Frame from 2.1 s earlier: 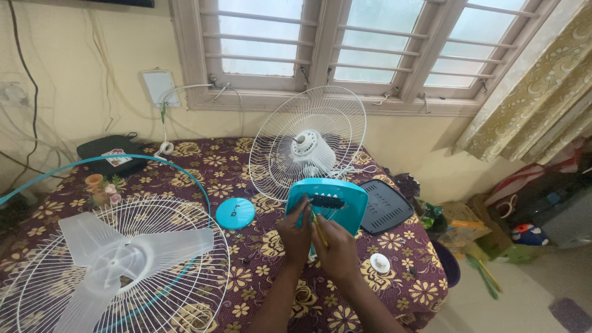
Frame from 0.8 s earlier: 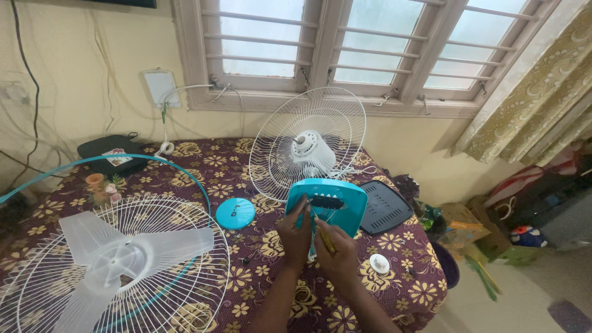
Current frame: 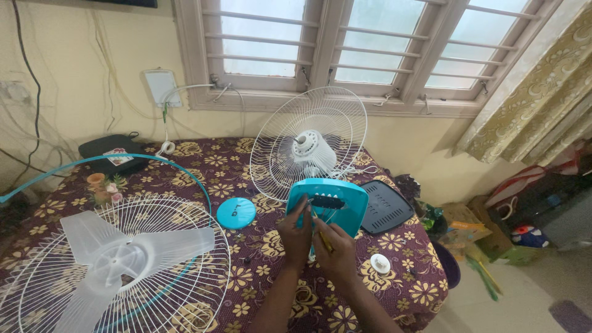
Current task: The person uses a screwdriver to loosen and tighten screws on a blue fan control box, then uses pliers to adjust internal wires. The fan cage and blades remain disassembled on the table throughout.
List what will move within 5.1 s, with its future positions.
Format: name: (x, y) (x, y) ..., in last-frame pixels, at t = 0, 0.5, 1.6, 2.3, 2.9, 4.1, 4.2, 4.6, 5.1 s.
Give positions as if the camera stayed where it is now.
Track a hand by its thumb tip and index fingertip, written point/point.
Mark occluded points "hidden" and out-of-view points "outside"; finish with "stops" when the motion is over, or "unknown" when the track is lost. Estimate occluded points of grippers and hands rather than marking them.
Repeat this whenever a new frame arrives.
yellow-handled screwdriver: (321, 234) (321, 229) (319, 228) (318, 228) (320, 232) (320, 230) (320, 230) (316, 222) (317, 224)
right hand: (316, 233)/(315, 218) (313, 225)/(321, 213) (309, 225)/(319, 232) (311, 226)/(321, 232) (307, 229)/(315, 220) (314, 230)/(319, 220) stops

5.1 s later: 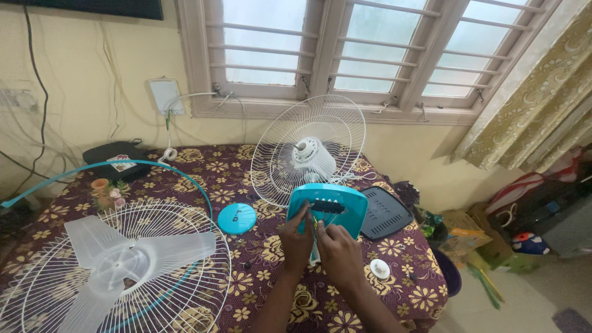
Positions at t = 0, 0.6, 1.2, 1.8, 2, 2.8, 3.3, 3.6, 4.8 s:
right hand: (321, 239)/(319, 221) (317, 236)/(323, 218) (319, 231)/(320, 218) (322, 239)/(312, 221) (323, 242)/(319, 235) (324, 237)/(324, 226) (324, 230)/(323, 220) (324, 228)/(322, 218) (314, 245)/(305, 229)

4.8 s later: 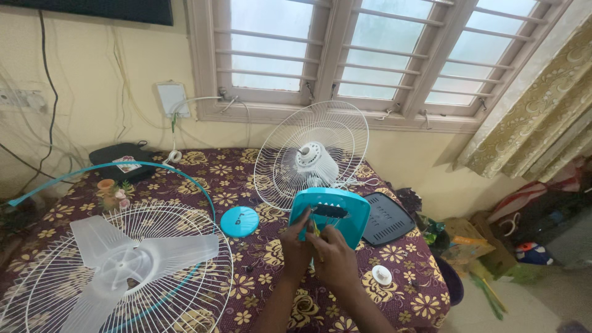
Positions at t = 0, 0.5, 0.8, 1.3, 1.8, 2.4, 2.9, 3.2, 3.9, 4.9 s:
right hand: (317, 250)/(308, 234) (314, 234)/(324, 244) (314, 237)/(319, 243) (318, 242)/(322, 228) (313, 241)/(322, 223) (314, 240)/(319, 234) (319, 242)/(319, 240) (313, 240)/(320, 228) (316, 237)/(322, 231) (319, 239)/(323, 222)

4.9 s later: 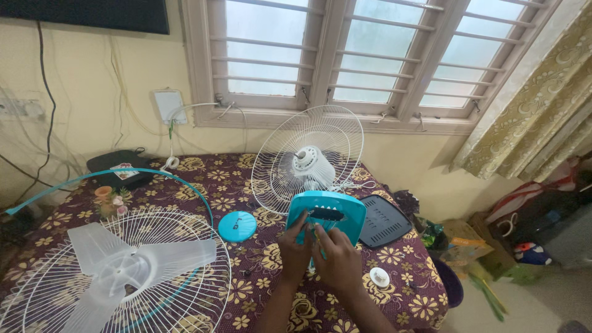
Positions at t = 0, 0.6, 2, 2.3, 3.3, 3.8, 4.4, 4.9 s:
right hand: (316, 242)/(319, 225) (314, 239)/(321, 234) (318, 238)/(322, 229) (315, 238)/(321, 229) (316, 244)/(318, 239) (318, 236)/(323, 228) (314, 245)/(318, 242) (308, 242)/(317, 227)

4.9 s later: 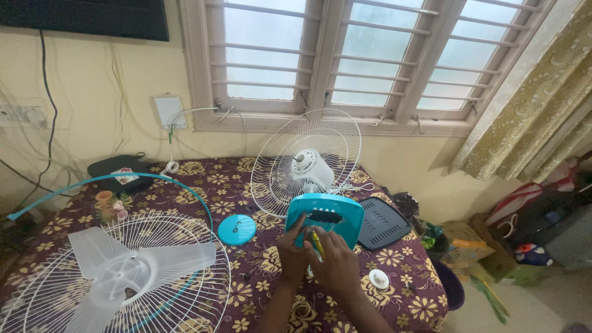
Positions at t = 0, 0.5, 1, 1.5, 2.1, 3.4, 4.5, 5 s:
right hand: (307, 244)/(316, 229) (316, 240)/(319, 241) (316, 243)/(317, 233) (315, 248)/(316, 235) (321, 241)/(322, 233) (318, 242)/(322, 237) (314, 249)/(314, 240) (312, 249)/(310, 240)

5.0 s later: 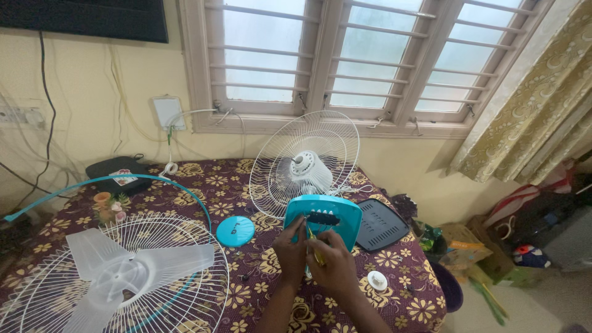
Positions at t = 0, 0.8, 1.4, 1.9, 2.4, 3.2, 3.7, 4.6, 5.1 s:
right hand: (310, 251)/(309, 242) (312, 245)/(319, 237) (311, 247)/(319, 245) (311, 251)/(312, 243) (312, 253)/(309, 246) (310, 243)/(315, 228) (313, 244)/(319, 232) (312, 254)/(313, 242) (314, 242)/(317, 234)

